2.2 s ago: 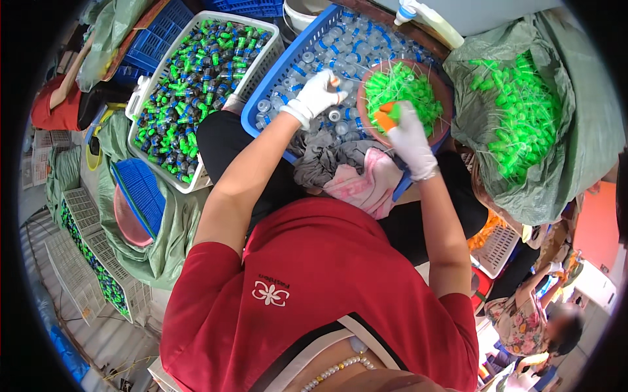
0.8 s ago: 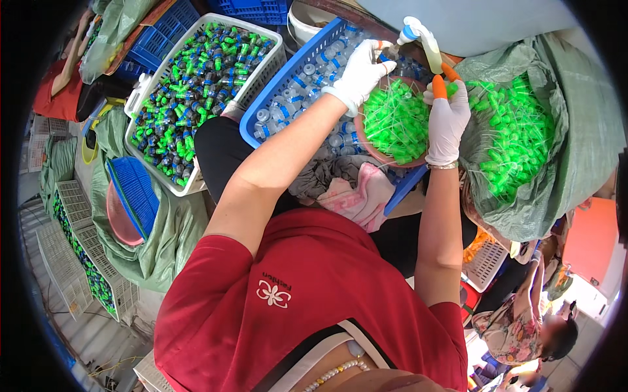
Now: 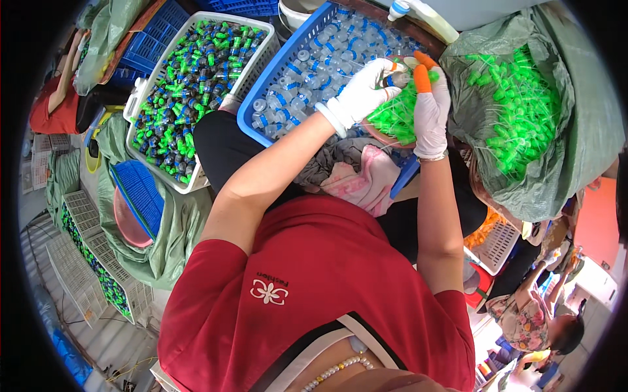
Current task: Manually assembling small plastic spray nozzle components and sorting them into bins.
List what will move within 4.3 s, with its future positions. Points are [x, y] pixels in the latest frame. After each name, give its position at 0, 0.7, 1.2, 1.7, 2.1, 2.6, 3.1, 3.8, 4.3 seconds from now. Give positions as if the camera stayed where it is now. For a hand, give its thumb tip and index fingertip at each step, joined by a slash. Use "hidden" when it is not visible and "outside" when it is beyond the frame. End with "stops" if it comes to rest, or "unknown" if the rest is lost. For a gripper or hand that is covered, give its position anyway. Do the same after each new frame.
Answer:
small clear bottle with blue band: [395, 79] [389, 87] [394, 89] [387, 87] [369, 81] hidden hidden hidden hidden
green spray nozzle with tube: [432, 76] [411, 86] [414, 92] [403, 81] [387, 74] hidden hidden hidden hidden
left hand: [397, 91]/[401, 70] [395, 92]/[404, 82] [398, 101]/[407, 88] [390, 98]/[400, 69] [372, 90]/[374, 71] [171, 114]/[158, 108] [230, 67]/[228, 51] [169, 113]/[163, 105] [177, 144]/[169, 132]
right hand: [422, 67]/[415, 55] [414, 81]/[419, 61] [415, 98]/[417, 85] [409, 93]/[407, 92] [399, 80]/[380, 94] [401, 134]/[402, 126] [395, 158]/[399, 151] stops

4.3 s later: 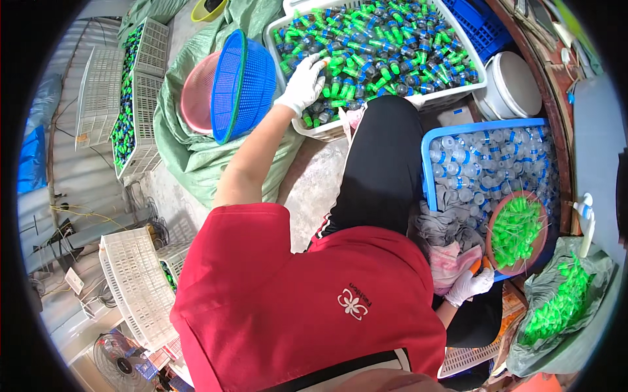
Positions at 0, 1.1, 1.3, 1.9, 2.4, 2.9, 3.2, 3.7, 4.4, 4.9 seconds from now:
left hand: [325, 78]/[328, 61] [319, 27]/[315, 13] [299, 27]/[294, 23] [392, 31]/[395, 17] outside [423, 50]/[426, 28] [432, 31]/[431, 12] [423, 1]/outside [444, 47]/[442, 26] [431, 50]/[427, 24]
right hand: [482, 260]/[485, 260] [480, 264]/[484, 264] [479, 265]/[483, 266] [474, 268]/[479, 268] [471, 269]/[477, 266] [470, 270]/[476, 267] [468, 271]/[475, 269] [465, 273]/[470, 273] [466, 271]/[472, 271] [471, 269]/[476, 269]

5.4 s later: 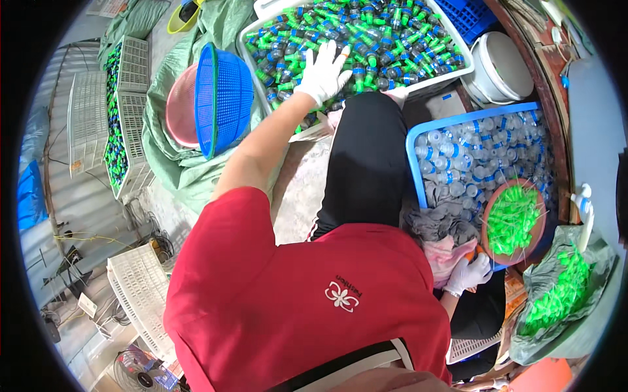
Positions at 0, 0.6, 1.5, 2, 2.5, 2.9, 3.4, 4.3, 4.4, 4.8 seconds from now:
small clear bottle with blue band: hidden hidden hidden [502, 178] [550, 182] [551, 182] [551, 181] [533, 211] [530, 212] [517, 217]
green spray nozzle with tube: hidden hidden hidden [531, 242] [572, 252] [568, 244] [568, 244] [546, 230] [543, 231] [524, 232]
left hand: [349, 71]/[344, 47] [331, 81]/[323, 58] [465, 194]/[479, 186] [501, 188]/[507, 181] [549, 191]/[558, 175] [547, 191]/[556, 178] [546, 190]/[555, 179] [529, 223]/[542, 210] [525, 224]/[537, 211] [511, 226]/[524, 213]
right hand: [471, 254]/[479, 253] [473, 251]/[480, 248] [490, 222]/[495, 218] [528, 237]/[535, 235] [570, 242]/[579, 238] [566, 236]/[574, 231] [565, 235]/[573, 231] [542, 222]/[550, 223] [540, 222]/[546, 222] [524, 226]/[522, 221]

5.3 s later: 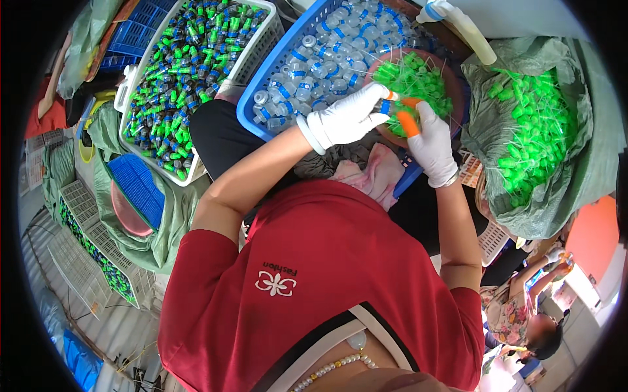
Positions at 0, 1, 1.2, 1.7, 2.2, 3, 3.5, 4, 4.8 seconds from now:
small clear bottle with blue band: hidden hidden hidden [405, 33] [408, 31] [401, 34] [409, 81] [407, 100] hidden
green spray nozzle with tube: hidden hidden [414, 83] [485, 79] [484, 73] [490, 75] [436, 86] [419, 104] hidden
left hand: [387, 117]/[395, 99] [330, 70]/[326, 57] [324, 71]/[322, 59] [397, 40]/[405, 20] [413, 47]/[412, 26] [404, 48]/[405, 27] [415, 96]/[420, 74] [404, 110]/[412, 87] [263, 70]/[260, 57]
right hand: [399, 123]/[406, 104] [387, 84]/[386, 73] [413, 89]/[415, 80] [473, 73]/[477, 60] [472, 63]/[475, 52] [474, 68]/[482, 52] [423, 81]/[429, 75] [420, 104]/[421, 98] [433, 113]/[439, 104]

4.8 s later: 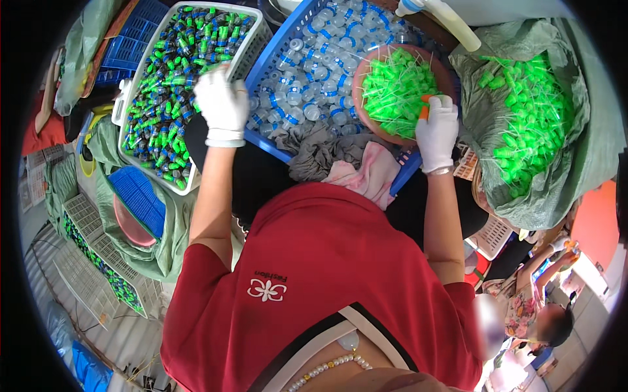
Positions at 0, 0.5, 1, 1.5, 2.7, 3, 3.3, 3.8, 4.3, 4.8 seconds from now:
small clear bottle with blue band: hidden [311, 76] [351, 61] [359, 48] [387, 29] [384, 32] [391, 60] [402, 81] [388, 87] hidden
green spray nozzle with tube: hidden hidden [414, 93] [419, 94] [459, 61] [468, 63] [433, 73] [426, 83] [411, 87] hidden
left hand: [250, 77]/[246, 65] [309, 85]/[312, 68] [355, 67]/[359, 48] [362, 60]/[365, 38] [388, 41]/[388, 20] [384, 45]/[384, 23] [389, 72]/[397, 47] [400, 85]/[402, 62] [394, 98]/[398, 74] [285, 76]/[281, 59]
right hand: [423, 108]/[428, 98] [413, 105]/[411, 95] [411, 105]/[410, 96] [415, 102]/[416, 91] [451, 61]/[453, 43] [454, 63]/[460, 43] [426, 73]/[432, 60] [412, 82]/[415, 77] [401, 93]/[404, 80] [407, 120]/[395, 105]

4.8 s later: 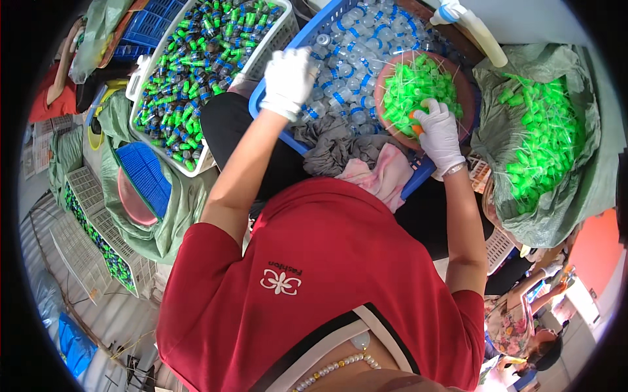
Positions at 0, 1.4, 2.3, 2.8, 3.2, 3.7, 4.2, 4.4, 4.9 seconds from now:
small clear bottle with blue band: hidden [415, 34] [419, 64] [421, 75] [428, 88] [401, 104] hidden hidden hidden
green spray nozzle with tube: hidden [485, 75] [460, 81] [448, 84] [446, 90] [417, 109] hidden hidden hidden
left hand: [309, 69]/[308, 51] [417, 45]/[420, 28] [415, 77]/[430, 56] [424, 89]/[432, 72] [425, 103]/[434, 83] [401, 115]/[408, 102] [279, 61]/[280, 46] [356, 70]/[361, 57] [366, 79]/[368, 63]
right hand: [424, 126]/[415, 109] [474, 71]/[481, 57] [449, 78]/[457, 70] [438, 81]/[443, 75] [441, 92]/[436, 88] [416, 114]/[415, 104] [420, 85]/[425, 75] [406, 79]/[409, 67] [405, 84]/[410, 77]

